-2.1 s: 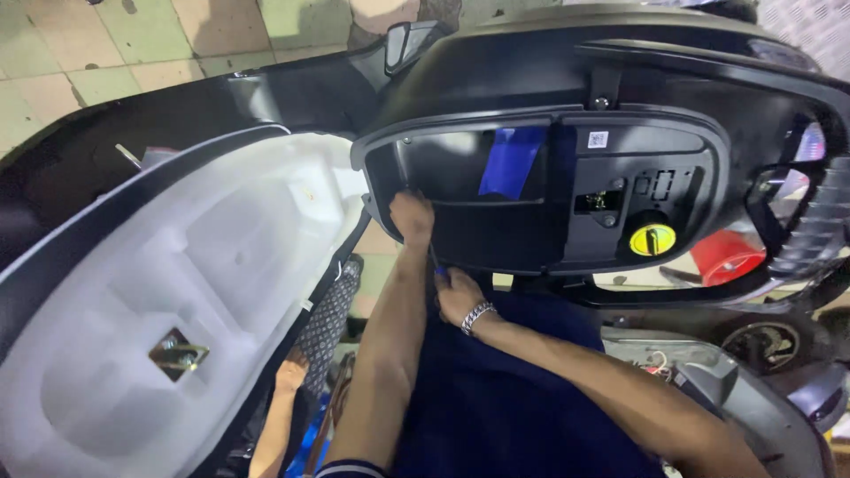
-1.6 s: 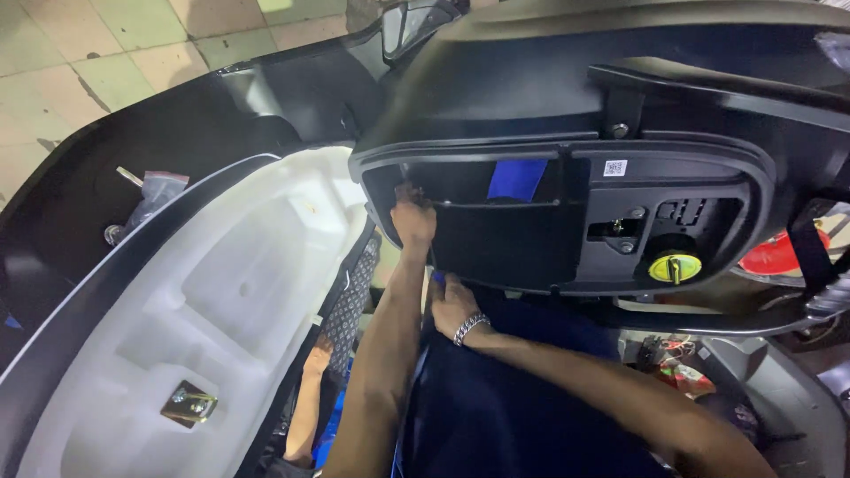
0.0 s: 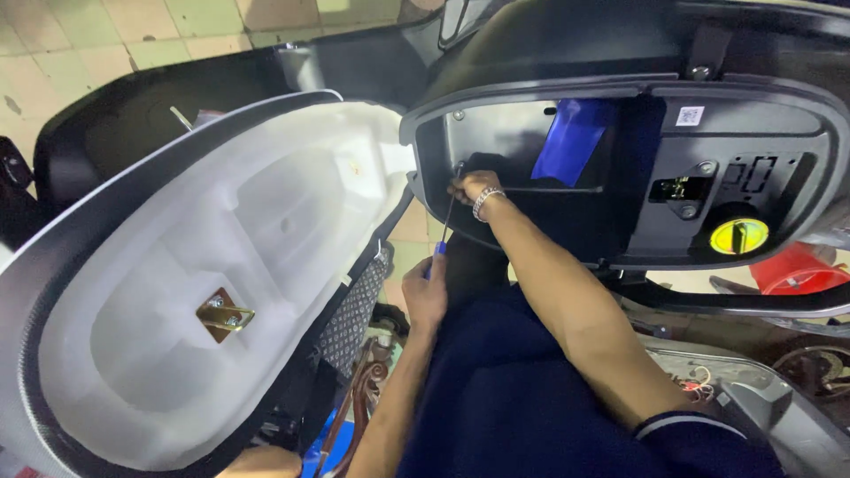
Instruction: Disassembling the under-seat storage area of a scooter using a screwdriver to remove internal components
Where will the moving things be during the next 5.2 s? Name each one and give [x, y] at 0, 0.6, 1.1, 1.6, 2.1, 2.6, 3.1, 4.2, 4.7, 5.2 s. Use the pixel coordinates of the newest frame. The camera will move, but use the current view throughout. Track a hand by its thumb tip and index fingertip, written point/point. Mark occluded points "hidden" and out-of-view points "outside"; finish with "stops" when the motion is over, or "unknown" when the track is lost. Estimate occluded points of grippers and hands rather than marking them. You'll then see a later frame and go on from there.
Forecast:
blue-handled screwdriver: [442, 243] [443, 230] [434, 223] [424, 231] [426, 231] [423, 231] [425, 229] [433, 230] [446, 219] [433, 205]
left hand: [441, 255]/[443, 260] [440, 258]/[430, 238] [432, 249]/[436, 236] [422, 260]/[406, 254] [425, 261]/[413, 251] [422, 266]/[414, 242] [415, 269]/[424, 252] [433, 243]/[419, 240] [432, 238]/[435, 223] [407, 225]/[405, 232]
right hand: [451, 181]/[451, 185] [472, 207]/[475, 198] [437, 191]/[443, 197] [437, 193]/[435, 195] [439, 194]/[438, 194] [441, 188]/[437, 192] [442, 189]/[437, 191] [533, 208]/[535, 198] [546, 214]/[543, 206] [543, 210]/[540, 205]

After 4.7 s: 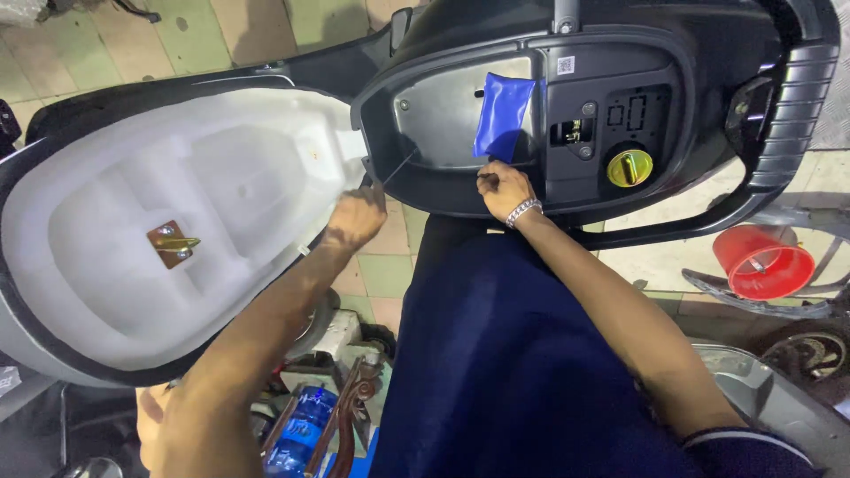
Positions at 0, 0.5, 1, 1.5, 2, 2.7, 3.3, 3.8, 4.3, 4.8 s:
blue-handled screwdriver: [385, 183] [377, 176] [376, 184] [377, 189] [382, 186] [379, 184] [381, 183] [371, 175] [367, 189] [362, 165]
left hand: [373, 200]/[376, 188] [354, 195]/[354, 203] [370, 194]/[369, 199] [371, 184]/[356, 191] [362, 197]/[364, 197] [373, 194]/[368, 207] [367, 205]/[370, 191] [356, 199]/[353, 192] [355, 218]/[347, 215] [355, 178]/[351, 170]

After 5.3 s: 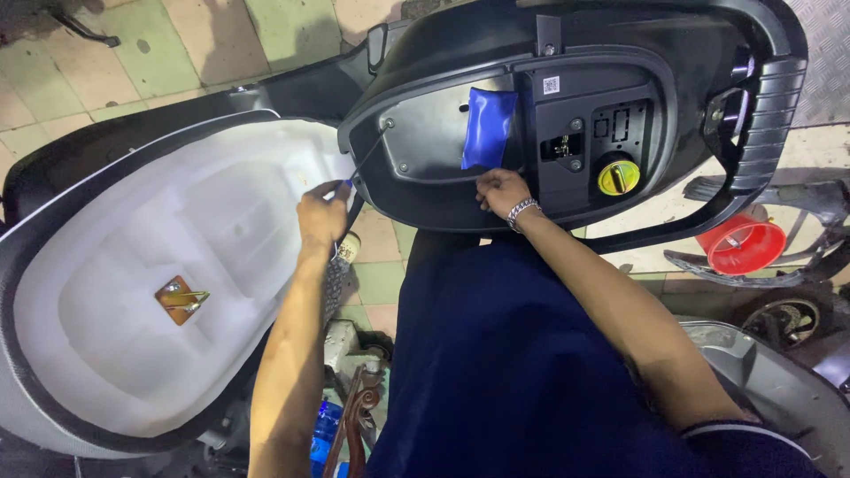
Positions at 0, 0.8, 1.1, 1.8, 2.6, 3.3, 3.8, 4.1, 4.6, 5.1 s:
blue-handled screwdriver: [353, 178] [330, 158] [351, 163] hidden hidden [347, 160] [349, 158] [348, 159] hidden hidden
left hand: [345, 188]/[341, 183] [348, 153]/[348, 152] [371, 165]/[367, 154] [376, 163]/[376, 158] [363, 163]/[357, 167] [363, 159]/[359, 166] [366, 163]/[370, 155] [369, 165]/[368, 153] stops
right hand: [477, 186]/[476, 183] [344, 162]/[347, 154] [365, 149]/[382, 153] [366, 152]/[378, 150] [351, 149]/[367, 146] [369, 158]/[367, 150] [365, 158]/[375, 156] [363, 156]/[372, 155] [350, 174]/[350, 160] [353, 156]/[360, 154]

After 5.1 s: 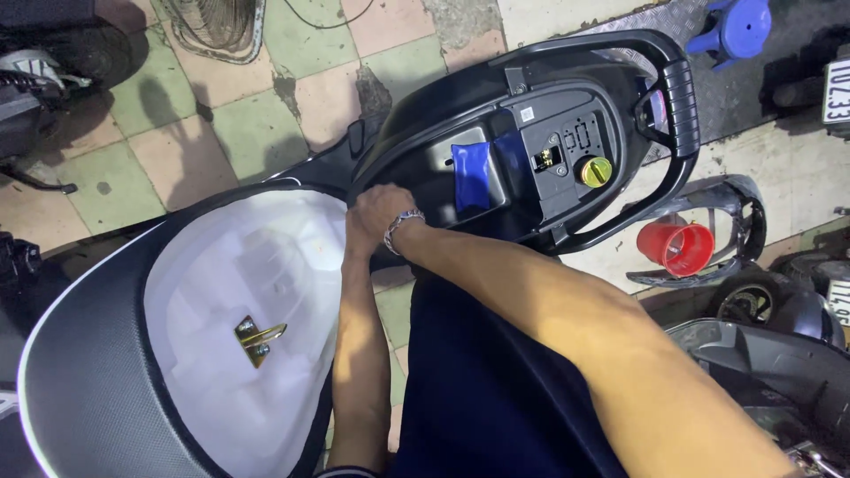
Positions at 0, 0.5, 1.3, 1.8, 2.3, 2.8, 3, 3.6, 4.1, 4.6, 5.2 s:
blue-handled screwdriver: hidden hidden [576, 144] [561, 161] [549, 158] [553, 157] [554, 150] [567, 149] [593, 168] [639, 180] [635, 167]
left hand: [394, 206]/[386, 196] [410, 202]/[400, 190] [554, 176]/[542, 177] [552, 179]/[541, 181] [554, 175]/[544, 182] [556, 171]/[549, 186] [564, 172]/[557, 178] [581, 169]/[571, 171] [653, 151]/[633, 147] [645, 157]/[639, 199] [659, 161]/[631, 197]
right hand: [369, 207]/[373, 206] [379, 188]/[388, 199] [642, 173]/[641, 132] [643, 178]/[628, 145] [600, 171]/[591, 153] [583, 174]/[603, 172] [591, 167]/[597, 167] [590, 167]/[601, 166] [580, 174]/[590, 172] [602, 186]/[613, 162] [589, 194]/[573, 173]

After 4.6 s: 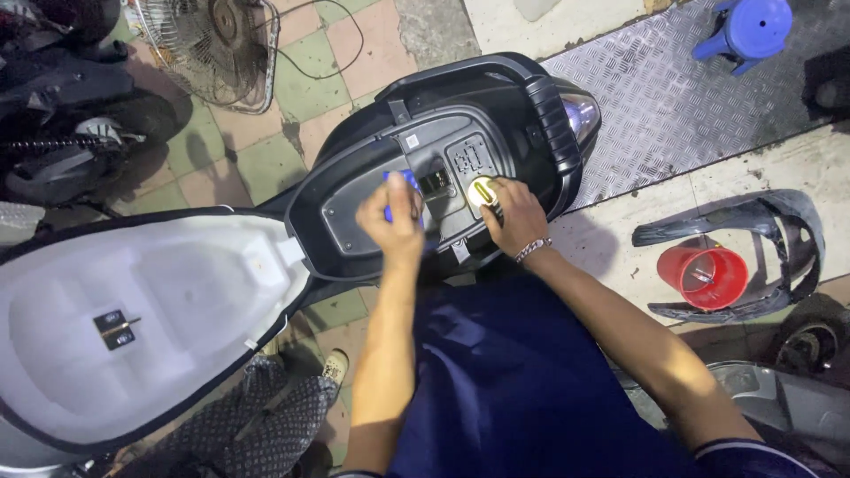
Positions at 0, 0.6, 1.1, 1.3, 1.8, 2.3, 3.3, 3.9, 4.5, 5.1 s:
blue-handled screwdriver: [402, 202] [398, 190] [372, 172] [371, 175] [382, 141] [417, 95] [396, 156] [404, 156] [390, 158] [405, 161]
left hand: [396, 181]/[415, 220] [411, 183]/[408, 218] [333, 157]/[356, 184] [333, 157]/[356, 184] [375, 106]/[392, 141] [428, 62]/[433, 99] [385, 162]/[378, 161] [409, 166]/[381, 162] [389, 181]/[380, 184] [397, 173]/[388, 168]
right hand: [481, 209]/[489, 185] [468, 218]/[448, 197] [469, 216]/[453, 192] stops

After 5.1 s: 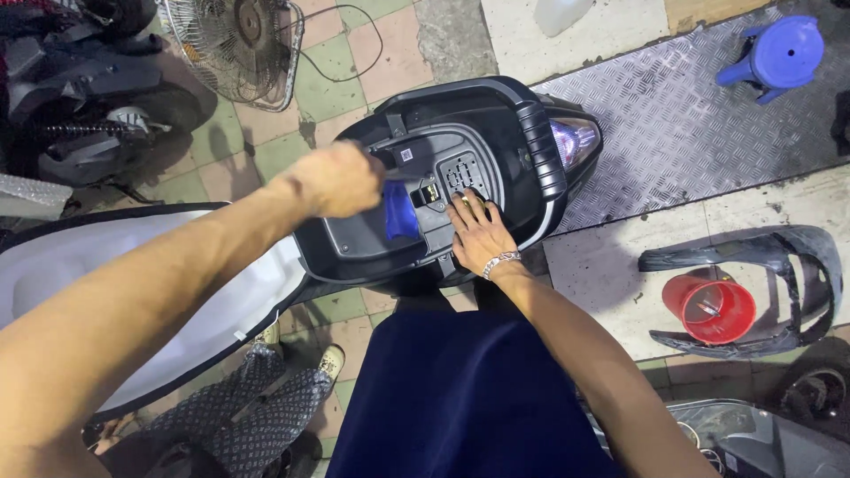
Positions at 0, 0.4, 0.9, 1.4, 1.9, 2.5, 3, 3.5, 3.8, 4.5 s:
blue-handled screwdriver: [384, 179] [384, 177] [388, 178] [375, 177] [373, 173] [401, 237] [419, 279] [366, 308] [466, 290] [588, 273]
black scooter seat with white underside: [139, 305] [139, 305] [139, 305] [139, 305] [139, 305] [139, 305] [88, 325] [269, 247] [372, 220] [372, 220]
left hand: [374, 191]/[368, 185] [350, 184]/[349, 184] [371, 192]/[370, 187] [377, 191]/[361, 189] [372, 194]/[358, 188] [372, 206]/[356, 214] [102, 383]/[48, 382] [163, 368]/[167, 343] [236, 307]/[243, 289] [391, 203]/[402, 227]
right hand: [455, 237]/[446, 208] [454, 238]/[446, 207] [454, 237]/[446, 207] [453, 238]/[445, 207] [453, 238]/[445, 208] [444, 237]/[442, 210] [400, 280]/[402, 287] [364, 298]/[351, 295] [480, 263]/[468, 272] [575, 267]/[570, 260]

